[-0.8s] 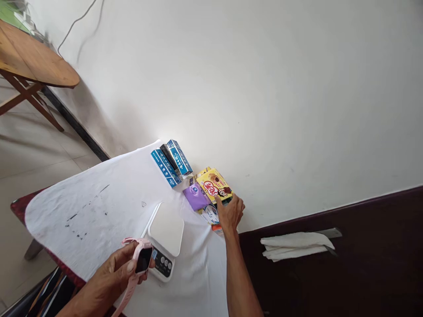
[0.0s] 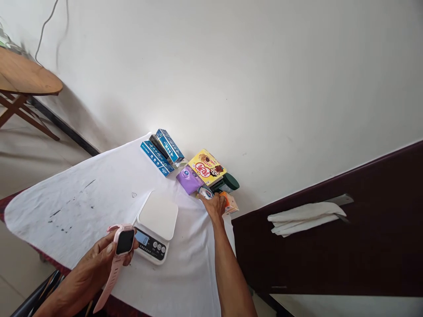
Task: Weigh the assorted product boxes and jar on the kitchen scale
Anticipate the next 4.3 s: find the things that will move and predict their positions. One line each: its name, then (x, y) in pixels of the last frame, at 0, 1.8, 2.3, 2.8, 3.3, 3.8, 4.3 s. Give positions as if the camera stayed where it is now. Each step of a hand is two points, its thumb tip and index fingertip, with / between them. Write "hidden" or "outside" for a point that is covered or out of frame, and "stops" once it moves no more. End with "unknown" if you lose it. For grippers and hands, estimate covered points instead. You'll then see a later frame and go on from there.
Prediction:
blue and white soap box: (206, 193) (162, 162) (154, 141) stops
yellow and white soap box: hidden (208, 196) (208, 196) (208, 196) (204, 194) (204, 210) (165, 208)
right hand: (200, 195)/(212, 195) (162, 169)/(168, 160) (154, 148)/(156, 146) (186, 183)/(190, 178) (207, 201)/(208, 193) (200, 214)/(203, 207) (165, 216)/(170, 194)

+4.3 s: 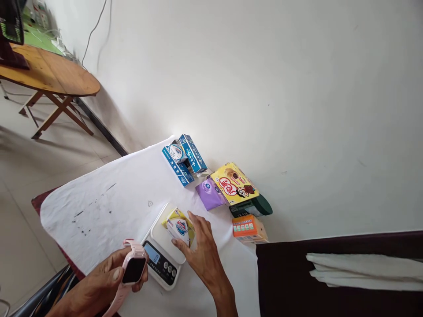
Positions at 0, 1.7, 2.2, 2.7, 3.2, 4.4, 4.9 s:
yellow and white soap box: (180, 227) (189, 169) stops
orange tissue pack: (249, 229) (249, 229) (249, 228) (213, 243) (188, 226) hidden (162, 154)
left hand: (122, 267)/(143, 271) (118, 263)/(140, 261) (121, 263)/(139, 263) (124, 266)/(144, 270) (121, 268)/(142, 270) unknown
right hand: (179, 236)/(188, 212) (226, 211)/(243, 207) (245, 223)/(265, 235) (211, 245)/(228, 241) (183, 234)/(206, 213) unknown

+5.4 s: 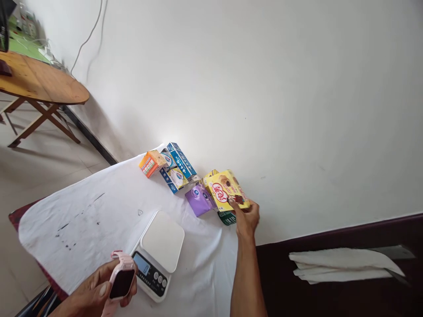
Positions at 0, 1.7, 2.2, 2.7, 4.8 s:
yellow chocolate snack box: (226, 190) (173, 178) stops
purple tissue pack: (199, 200) (199, 200) (200, 197) (202, 209) (146, 173)
right hand: (232, 198)/(244, 198) (180, 184)/(185, 182) (199, 194)/(214, 191) (204, 212)/(214, 211) (192, 179)/(209, 173)

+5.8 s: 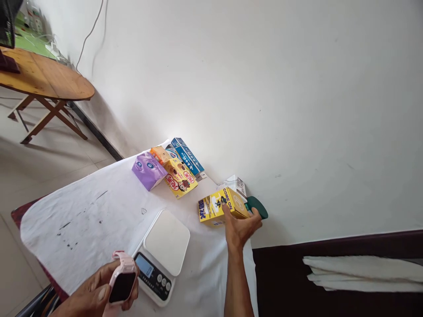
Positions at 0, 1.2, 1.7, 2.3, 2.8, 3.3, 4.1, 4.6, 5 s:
yellow COME ON box: (222, 207) (195, 232) (187, 190) (178, 187) stops
white Super Meal box: (235, 187) (235, 187) (235, 187) (235, 187) (235, 187) (235, 187) (235, 187) (232, 187) (226, 202)
left hand: (110, 278)/(129, 296) (106, 290)/(132, 286) (106, 291)/(128, 297) (106, 287)/(128, 293) (105, 291)/(133, 288) (105, 289)/(131, 289) unknown
right hand: (224, 203)/(252, 205) (203, 242)/(225, 214) (194, 197)/(209, 180) (178, 193)/(198, 175) (148, 233)/(157, 215) (143, 236)/(148, 226) (230, 199)/(247, 205) (223, 188)/(238, 198) (224, 212)/(234, 218)

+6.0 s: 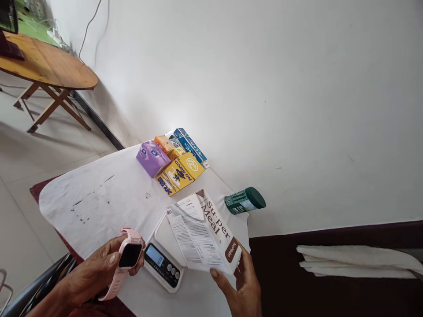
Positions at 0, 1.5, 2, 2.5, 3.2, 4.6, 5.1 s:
white Super Meal box: (204, 233) (146, 163) stops
green lidded jar: (245, 201) (245, 201) (245, 201) (245, 201) (207, 227) (113, 178) (118, 174)
left hand: (117, 253)/(138, 256) (115, 253)/(136, 259) (110, 247)/(130, 251) (107, 248)/(129, 248) (120, 251)/(140, 253) unknown
right hand: (209, 265)/(227, 238) (156, 180)/(173, 167) (243, 195)/(270, 210) (241, 195)/(259, 205) (204, 237)/(228, 217) (103, 191)/(137, 155) (132, 187)/(157, 167)

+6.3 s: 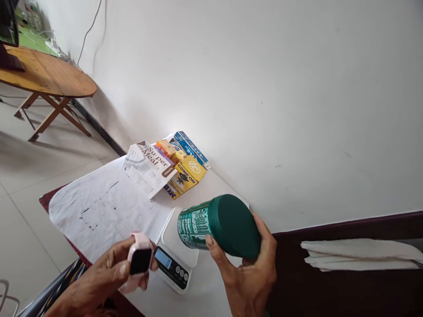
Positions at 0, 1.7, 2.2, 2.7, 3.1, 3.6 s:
pink smartwatch: (140, 261) hidden hidden hidden (156, 288) (167, 279)
green lidded jar: (217, 226) (228, 181) (225, 173) (229, 175) stops
right hand: (210, 234)/(253, 215) (224, 176)/(242, 179) (221, 168)/(241, 172) (203, 207)/(199, 216) (196, 209)/(202, 222) (203, 205)/(202, 218)

